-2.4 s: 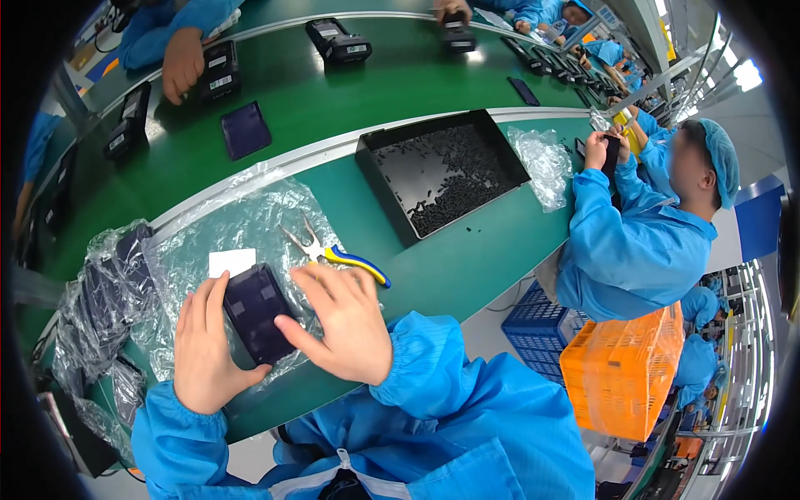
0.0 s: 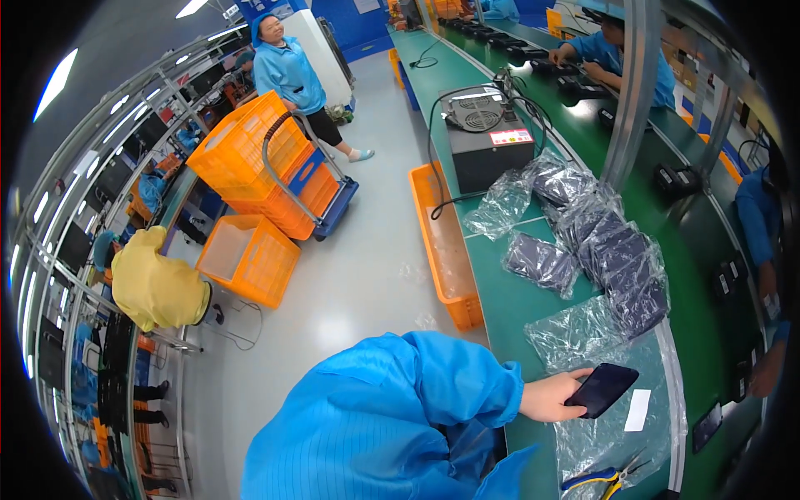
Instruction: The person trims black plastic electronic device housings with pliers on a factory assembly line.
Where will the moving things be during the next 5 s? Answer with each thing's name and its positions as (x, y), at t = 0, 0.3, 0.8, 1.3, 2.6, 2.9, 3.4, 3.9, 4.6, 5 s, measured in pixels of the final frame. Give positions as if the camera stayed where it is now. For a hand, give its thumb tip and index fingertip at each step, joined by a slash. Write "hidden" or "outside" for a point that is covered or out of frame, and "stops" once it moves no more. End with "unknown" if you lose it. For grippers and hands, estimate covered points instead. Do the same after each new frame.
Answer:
dark plastic device housing: (602, 390) (621, 395) (646, 389) (583, 444) (591, 422) (628, 349) (633, 366) (632, 366) (638, 359) (635, 358)
blue and yellow pliers: (612, 477) (612, 477) (612, 477) (612, 477) (612, 477) (612, 477) (616, 477) (610, 458) (588, 459) (580, 463)
left hand: (582, 411)/(584, 409) (609, 412)/(616, 411) (630, 421)/(647, 410) (591, 435)/(615, 438) (602, 424)/(627, 422) (629, 381)/(638, 370) (632, 395)/(641, 392) (631, 397)/(639, 396) (636, 396)/(646, 388) (611, 406)/(634, 390)

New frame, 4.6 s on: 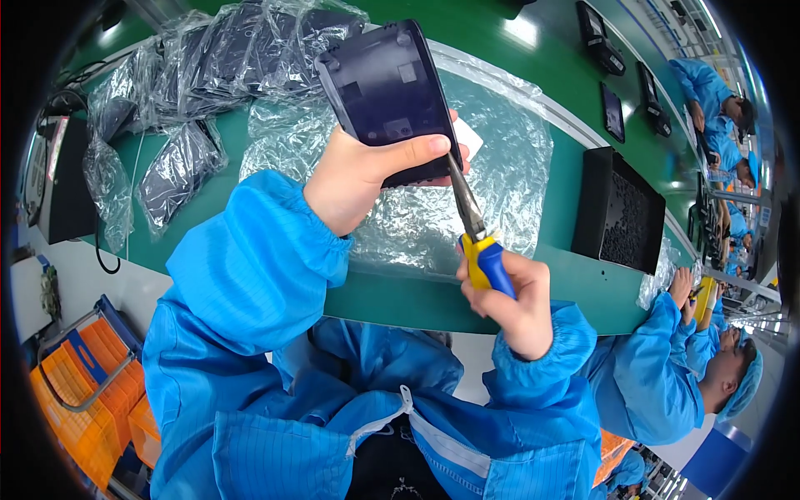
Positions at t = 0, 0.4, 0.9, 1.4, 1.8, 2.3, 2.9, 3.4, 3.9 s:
dark plastic device housing: (388, 100) (386, 101) (361, 106) (377, 108) (385, 115) (379, 125) (440, 279) (444, 286) (437, 253)
blue and yellow pliers: (479, 244) (486, 275) (497, 229) (535, 192) stops
tiny black rubber plug: hidden hidden hidden hidden hidden (618, 203) (485, 205) (481, 213) hidden
left hand: (444, 140)/(446, 113) (426, 177)/(434, 124) (385, 107)/(396, 91) (391, 122)/(402, 91) (386, 138)/(406, 101) (416, 165)/(424, 140) (440, 252)/(469, 229) (441, 262)/(470, 237) (442, 232)/(453, 203)
right hand: (479, 294)/(474, 251) (502, 319)/(438, 296) (481, 277)/(476, 231) (529, 209)/(570, 195) (599, 228)/(605, 230) (621, 215)/(623, 213) (500, 210)/(498, 199) (495, 214)/(492, 204) (515, 215)/(500, 196)

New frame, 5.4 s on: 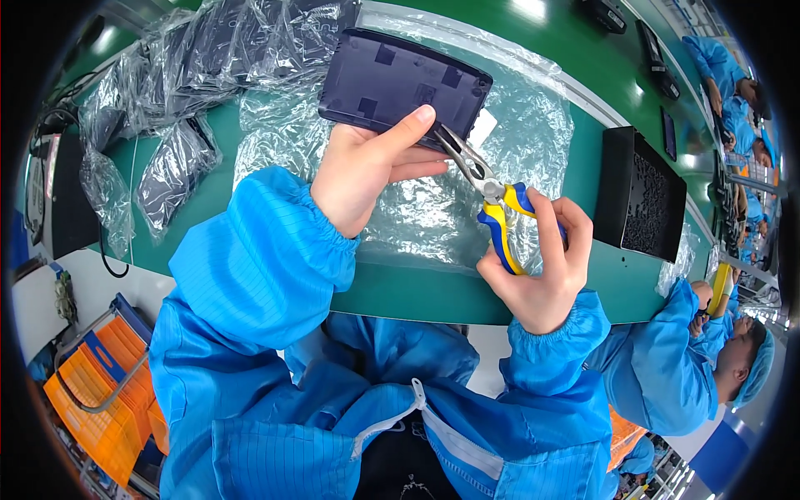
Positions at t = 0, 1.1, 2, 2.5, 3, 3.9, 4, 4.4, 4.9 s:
dark plastic device housing: (402, 90) (425, 78) (407, 73) outside (540, 13) stops
blue and yellow pliers: (499, 200) (499, 245) (531, 182) (542, 183) stops
clear plastic bag: (275, 135) (275, 135) (275, 135) (275, 135) (275, 135) (275, 135) (275, 135) (286, 149) (81, 188)
left hand: (430, 110)/(438, 106) (434, 100)/(473, 107) (410, 87)/(426, 92) outside (612, 259)/(603, 236) (424, 306)/(443, 307) (409, 311)/(414, 304) (288, 205)/(278, 170) (104, 215)/(104, 209)
right hand: (506, 248)/(536, 195) (530, 314)/(473, 285) (527, 223)/(559, 183) (565, 217)/(566, 206) (564, 257)/(584, 236) (450, 303)/(422, 296) (426, 306)/(392, 304) (408, 258)/(385, 235) (401, 244)/(379, 217)

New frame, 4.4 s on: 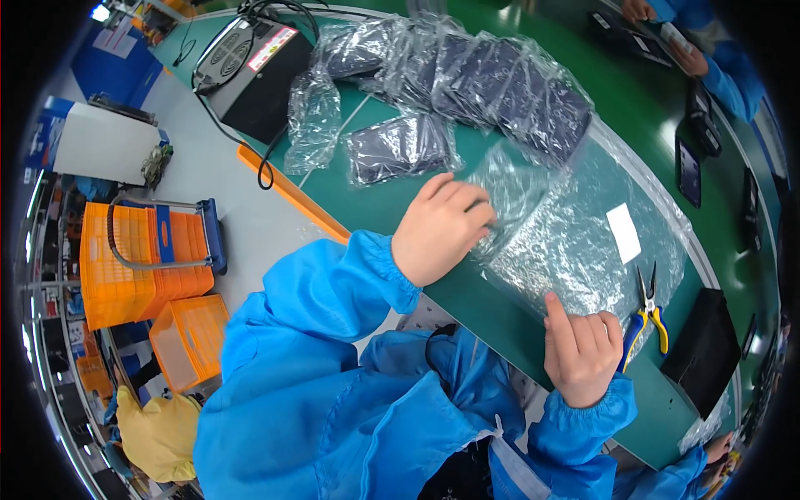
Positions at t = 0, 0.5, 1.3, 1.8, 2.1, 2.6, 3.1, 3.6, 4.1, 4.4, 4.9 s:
dark plastic device housing: (400, 149) (400, 149) (416, 164) (547, 287) (583, 309) (569, 265) (577, 255) (627, 254) (593, 245) stops
clear plastic bag: (506, 194) (300, 90) (299, 121) stops
clear plastic bag: (402, 150) (402, 150) (424, 167) (553, 294) (585, 310) (545, 233) (539, 207) (345, 44) (382, 102) stops
left hand: (484, 234)/(496, 206) (304, 128)/(310, 123) (413, 194)/(415, 125) (524, 303)/(582, 250) (561, 324)/(622, 270) (500, 140)/(508, 142) (528, 162)/(544, 172) (316, 76)/(311, 63) (366, 142)/(378, 115) (392, 184)/(415, 168) (518, 269)/(548, 263)
right hand: (554, 320)/(554, 295) (555, 307)/(556, 281) (548, 311)/(550, 286) (568, 316)/(578, 301) (599, 325)/(594, 309) (597, 316)/(589, 303) (622, 284)/(579, 251) (612, 285)/(628, 264) (562, 293)/(603, 250) (566, 262)/(624, 242) (574, 273)/(635, 259)

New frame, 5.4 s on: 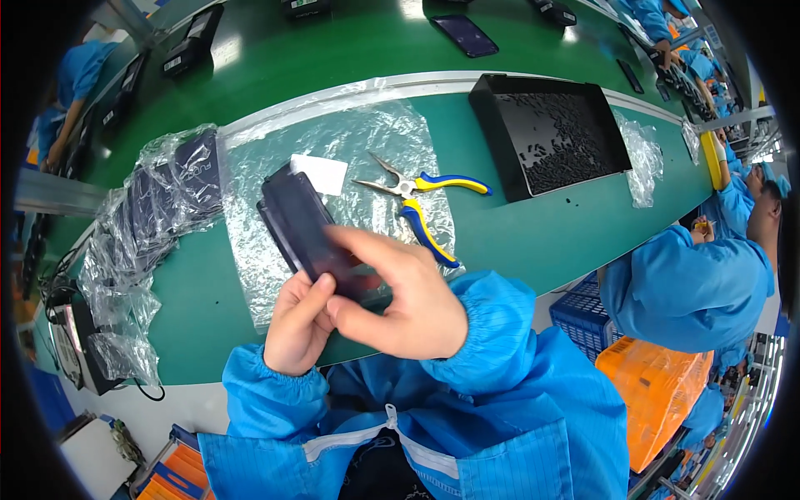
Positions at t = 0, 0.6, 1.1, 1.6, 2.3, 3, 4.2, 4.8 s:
blue and yellow pliers: (410, 190) (410, 190) (410, 190) (410, 190) (410, 190) (410, 190) (388, 212) (394, 270)
dark plastic device housing: (312, 237) (249, 220) (327, 339) (321, 349) (316, 344) (246, 204) (235, 205) (238, 200)
tiny black rubber plug: hidden hidden (362, 237) (361, 257) (362, 263) hidden hidden hidden
left hand: (320, 279)/(343, 259) (318, 230)/(307, 223) (339, 282)/(340, 250) (344, 283)/(343, 254) (348, 285)/(353, 248) (293, 207)/(309, 188) (290, 211)/(301, 192) (309, 234)/(304, 196)
right hand: (339, 312)/(332, 236) (530, 155)/(531, 152) (369, 234)/(367, 223) (366, 253)/(361, 247) (369, 263)/(366, 254) (431, 247)/(438, 179) (405, 237)/(398, 187) (418, 300)/(390, 291)

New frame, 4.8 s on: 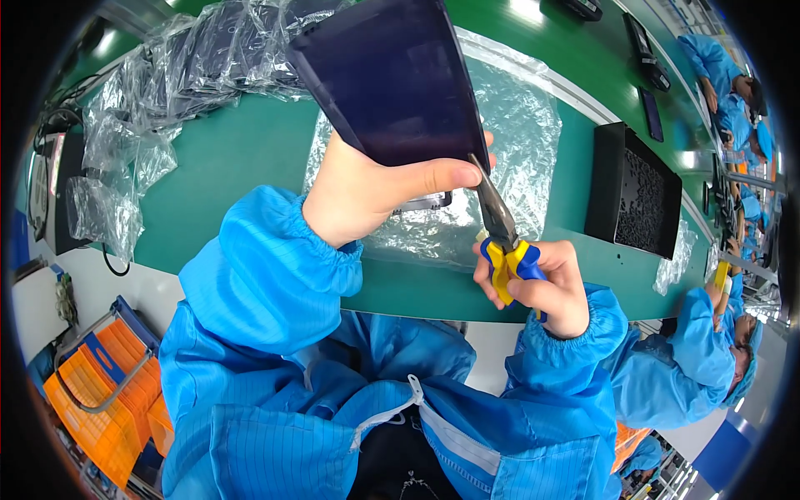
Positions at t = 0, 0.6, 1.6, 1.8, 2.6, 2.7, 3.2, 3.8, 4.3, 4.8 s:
blue and yellow pliers: (506, 250) (508, 253) (537, 190) stops
dark plastic device housing: (394, 85) (416, 96) (381, 97) (398, 94) (458, 272) (460, 271) (447, 291) (450, 287) (455, 223) (419, 112)
tiny black rubber plug: hidden hidden hidden hidden (622, 200) (594, 206) (494, 218) hidden hidden hidden
left hand: (468, 173)/(475, 131) (462, 127)/(485, 114) (384, 108)/(418, 89) (410, 116)/(432, 111) (452, 237)/(478, 214) (451, 244)/(472, 229) (445, 262)/(467, 245) (454, 254)/(462, 230) (469, 229)/(479, 210) (449, 138)/(452, 124)
right hand: (512, 289)/(482, 266) (542, 289)/(469, 286) (521, 215)/(559, 191) (536, 209)/(567, 188) (629, 199)/(627, 197) (603, 213)/(600, 203) (508, 226)/(510, 214) (526, 229)/(510, 214) (527, 232)/(529, 211) (511, 253)/(568, 199)

